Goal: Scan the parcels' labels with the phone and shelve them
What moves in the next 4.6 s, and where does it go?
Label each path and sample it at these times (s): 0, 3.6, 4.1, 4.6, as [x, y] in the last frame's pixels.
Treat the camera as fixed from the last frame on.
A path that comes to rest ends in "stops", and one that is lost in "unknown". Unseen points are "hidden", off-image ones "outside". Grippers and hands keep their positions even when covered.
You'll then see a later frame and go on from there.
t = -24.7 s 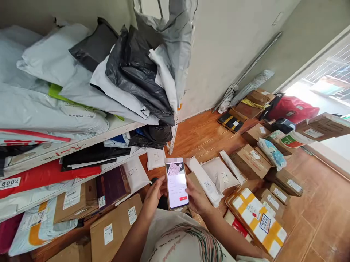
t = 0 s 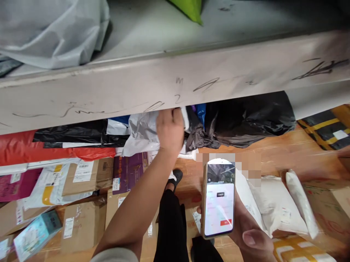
smartphone: [219, 198] hidden hidden [182, 150]
white plastic mailer parcel: [145, 132] [123, 142] stops

